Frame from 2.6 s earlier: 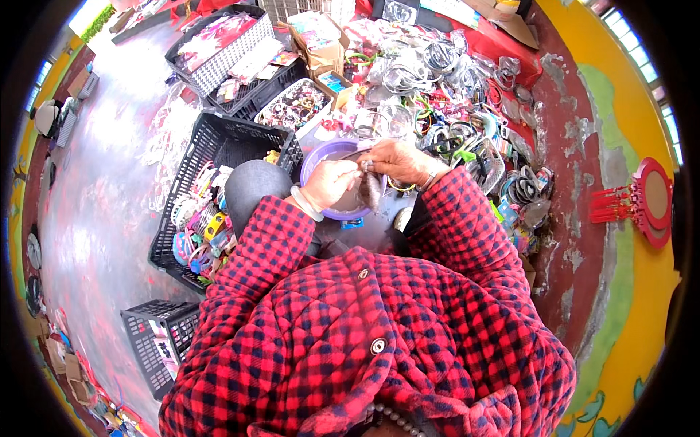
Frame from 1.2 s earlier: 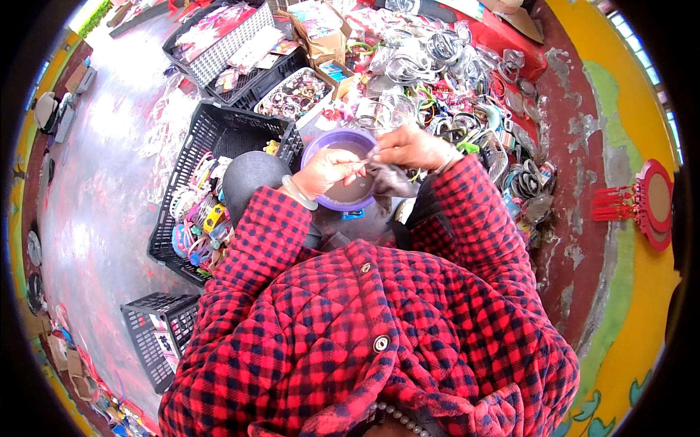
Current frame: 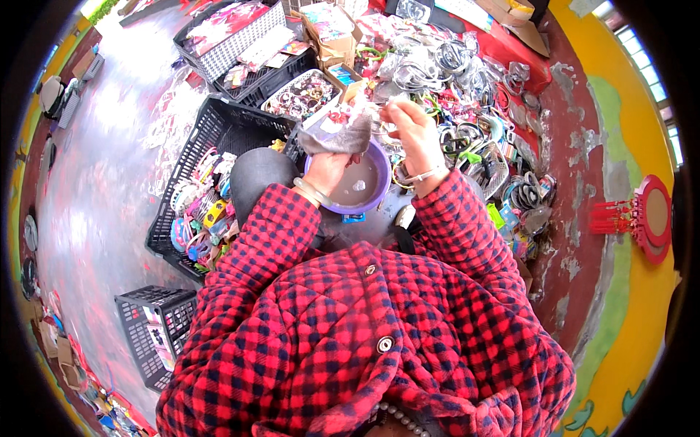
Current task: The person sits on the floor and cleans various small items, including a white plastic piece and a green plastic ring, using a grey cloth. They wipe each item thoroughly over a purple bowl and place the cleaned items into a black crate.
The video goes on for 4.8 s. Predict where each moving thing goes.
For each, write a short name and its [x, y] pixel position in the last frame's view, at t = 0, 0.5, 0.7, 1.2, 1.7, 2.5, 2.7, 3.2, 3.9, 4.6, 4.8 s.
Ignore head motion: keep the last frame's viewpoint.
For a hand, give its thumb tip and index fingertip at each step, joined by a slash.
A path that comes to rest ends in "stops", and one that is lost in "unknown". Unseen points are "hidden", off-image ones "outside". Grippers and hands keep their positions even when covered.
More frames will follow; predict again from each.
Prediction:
grey cloth: [339, 135] [384, 137] [384, 155] [359, 175] [355, 185] [368, 200] [369, 198] [379, 192] [393, 189] [383, 130] [367, 141]
thin headband with white decorations: [357, 106] [363, 121] [355, 117] [348, 127] [338, 136] [332, 135] [334, 131] [327, 120] [321, 113] [347, 115] [350, 113]
left hand: [356, 148]/[362, 143] [365, 156]/[364, 162] [344, 132]/[354, 145] [349, 139]/[358, 138] [332, 134]/[341, 137] [324, 128]/[336, 134] [332, 129]/[346, 136] [316, 121]/[324, 129] [306, 115]/[316, 124] [351, 144]/[362, 131] [353, 150]/[365, 135]
right hand: [388, 110]/[380, 109] [404, 118]/[397, 115] [389, 128]/[381, 131] [359, 150]/[355, 150] [357, 160]/[357, 167] [362, 173]/[364, 177] [359, 175]/[367, 178] [368, 181]/[373, 179] [388, 176]/[383, 172] [399, 116]/[392, 111] [387, 125]/[379, 118]

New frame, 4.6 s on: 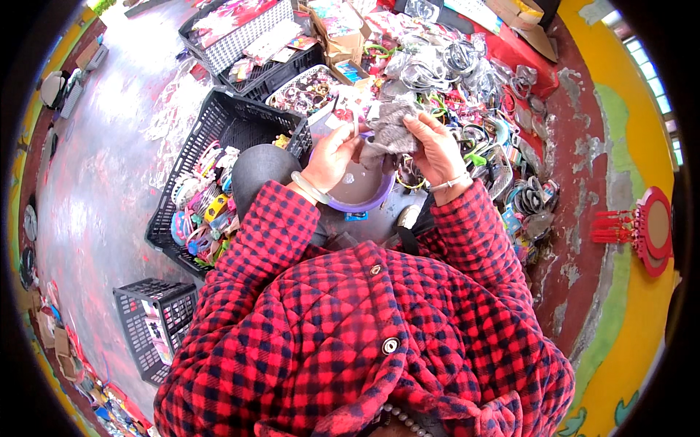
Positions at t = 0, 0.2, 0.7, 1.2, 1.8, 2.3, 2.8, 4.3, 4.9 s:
grey cloth: [390, 131] [374, 141] [373, 152] [374, 164] [371, 170] [370, 178] [374, 186] [420, 162] [394, 189]
thin headband with white decorations: [354, 114] [357, 112] [367, 114] [367, 119] [357, 127] [353, 128] [350, 133] [255, 117] [325, 157]
left hand: [357, 144]/[368, 131] [359, 150]/[372, 135] [367, 163]/[378, 162] [357, 138]/[366, 130] [353, 139]/[360, 131] [350, 135]/[359, 127] [346, 132]/[357, 132] [243, 142]/[246, 162] [290, 189]/[286, 199]
right hand: [408, 118]/[400, 112] [395, 126]/[387, 118] [382, 131]/[375, 124] [374, 143]/[367, 139] [367, 151]/[366, 147] [359, 151]/[357, 150] [368, 168]/[368, 170] [430, 136]/[420, 132] [380, 172]/[362, 151]

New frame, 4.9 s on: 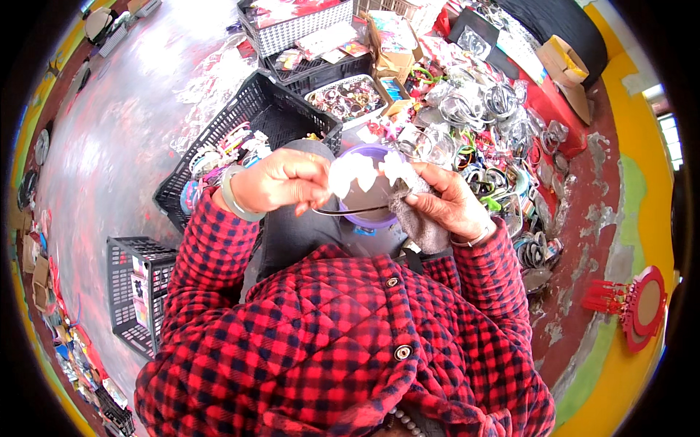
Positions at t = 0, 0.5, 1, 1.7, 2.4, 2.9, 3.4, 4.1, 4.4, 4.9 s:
grey cloth: [419, 219] [439, 179] [449, 205] [434, 205] [428, 207] [428, 207] [427, 205] [432, 197] [424, 169] [413, 158]
thin headband with white decorations: [363, 172] [363, 206] [230, 78] [289, 129] [294, 144] [294, 144] [296, 142] hidden hidden hidden
left hand: [323, 194]/[316, 202] [342, 169]/[345, 183] [243, 118]/[242, 116] [287, 136]/[287, 138] [297, 157]/[294, 155] [296, 154]/[294, 150] [302, 149]/[309, 143] [288, 131]/[285, 137] [332, 84]/[336, 82] [403, 126]/[423, 137]
right hand: [411, 200]/[398, 174] [434, 179]/[441, 165] [453, 188]/[462, 176] [437, 191]/[443, 178] [431, 193]/[436, 179] [429, 193]/[435, 180] [428, 193]/[432, 181] [450, 177]/[446, 172] [454, 161]/[445, 149] [417, 179]/[437, 151]

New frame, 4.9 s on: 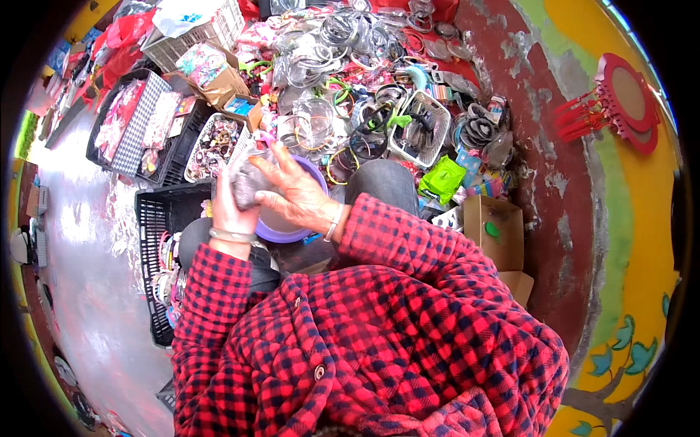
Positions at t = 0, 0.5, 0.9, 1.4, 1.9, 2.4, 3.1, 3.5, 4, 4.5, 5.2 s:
grey cloth: [248, 182] [284, 166] [347, 135] [421, 154] [397, 144] [412, 115] [406, 120] [293, 190] [306, 87] [261, 150] [281, 139]
green headband with ears: [400, 121] [400, 121] [400, 121] [400, 121] [400, 119] [398, 84] [350, 91] [215, 181] [228, 144] [213, 167] [226, 164]
left hand: [221, 164]/[248, 151] [293, 179]/[284, 152] [277, 172]/[279, 156] [297, 171]/[307, 172] [295, 180]/[304, 182] [294, 181]/[302, 182] [277, 166]/[284, 162] [259, 175]/[261, 144] [267, 164]/[267, 138] [267, 169]/[273, 157] [266, 175]/[276, 167]
right hand: [261, 199]/[257, 158] [290, 149]/[280, 142] [364, 104]/[359, 92] [428, 134]/[426, 139] [403, 127]/[408, 130] [426, 84]/[424, 79] [410, 64]/[399, 57] [268, 142]/[255, 139] [329, 67]/[322, 53] [252, 152]/[246, 143] [266, 122]/[279, 131]

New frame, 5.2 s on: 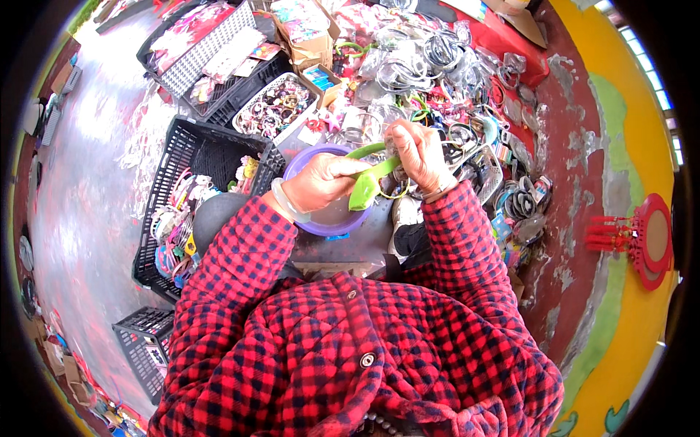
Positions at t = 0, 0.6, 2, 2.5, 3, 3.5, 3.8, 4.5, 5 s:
grey cloth: [396, 153] [400, 155] [392, 171] [413, 135] [344, 140] [367, 142] [405, 127] [342, 132] [383, 131]
green headband with ears: [372, 169] [376, 171] [372, 172] [312, 120] [312, 126] [305, 121] [298, 114] [322, 104] [330, 141]
left hand: [363, 179]/[377, 176] [364, 183]/[378, 176] [359, 177]/[371, 174] [334, 150]/[336, 136] [335, 148]/[338, 146] [321, 137]/[325, 122] [312, 126]/[312, 110] [325, 133]/[332, 123] [311, 118]/[327, 118]
right hand: [394, 130]/[393, 141] [403, 128]/[395, 137] [386, 138]/[387, 141] [455, 102]/[440, 101] [339, 143]/[341, 114] [367, 148]/[366, 120] [422, 104]/[415, 98] [346, 140]/[343, 116] [392, 110]/[392, 103]

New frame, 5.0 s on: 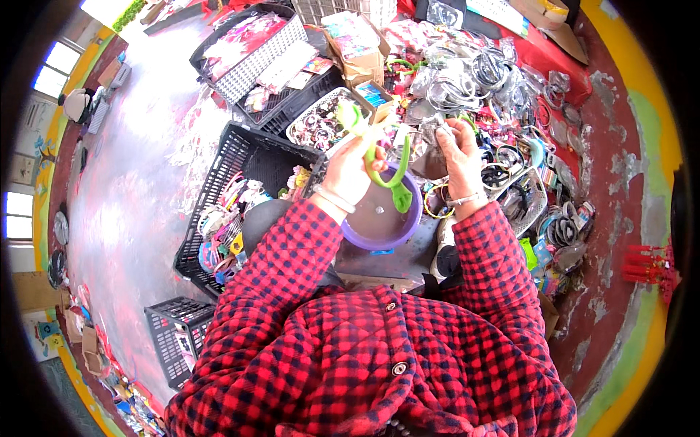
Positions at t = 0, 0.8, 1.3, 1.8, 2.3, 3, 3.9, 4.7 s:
grey cloth: [431, 151] [427, 148] [405, 155] [409, 141] [443, 146] [379, 160] [411, 158] [378, 162]
green headband with ears: [380, 158] [394, 182] [398, 170] [395, 190] [390, 162] [360, 133] [357, 138] [353, 139]
left hand: [362, 134]/[377, 136] [380, 152]/[391, 152] [397, 184]/[403, 185] [387, 163]/[394, 167] [390, 164]/[396, 144] [350, 130]/[368, 126] [338, 123]/[352, 122] [356, 137]/[370, 135]
right hand: [440, 130]/[440, 123] [421, 139]/[422, 128] [405, 155]/[404, 144] [422, 149]/[422, 137] [444, 129]/[442, 125] [394, 172]/[383, 164] [438, 139]/[432, 137] [394, 168]/[386, 156]

